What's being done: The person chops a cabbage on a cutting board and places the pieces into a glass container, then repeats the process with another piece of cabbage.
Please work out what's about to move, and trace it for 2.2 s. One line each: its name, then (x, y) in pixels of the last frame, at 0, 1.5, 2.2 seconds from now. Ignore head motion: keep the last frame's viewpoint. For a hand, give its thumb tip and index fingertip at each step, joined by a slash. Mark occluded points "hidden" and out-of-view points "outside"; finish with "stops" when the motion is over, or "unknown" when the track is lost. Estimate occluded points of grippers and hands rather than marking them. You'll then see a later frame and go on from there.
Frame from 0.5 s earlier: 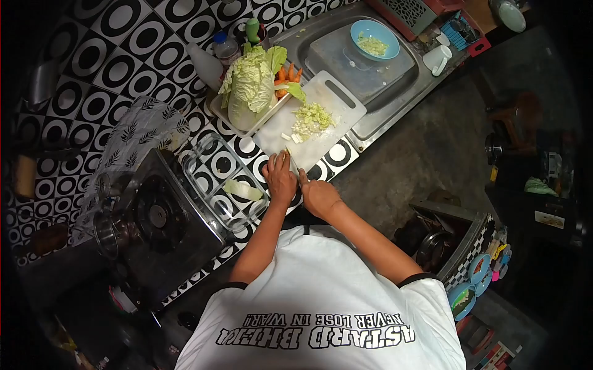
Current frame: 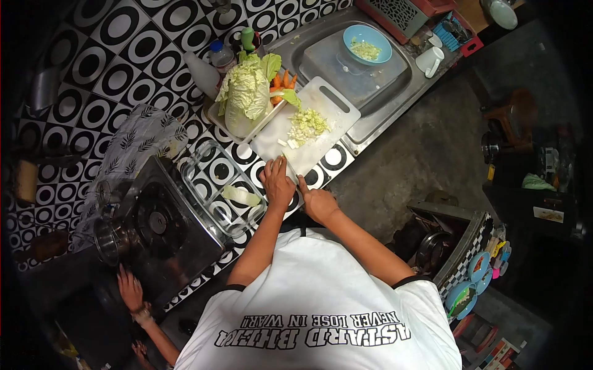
kitchen knife: (292, 174) (304, 168) (299, 175)
left hand: (284, 177)/(283, 159) (291, 169)/(293, 163) (292, 175)/(294, 165)
right hand: (310, 200)/(304, 176) (324, 200)/(316, 177) (317, 205)/(311, 182)

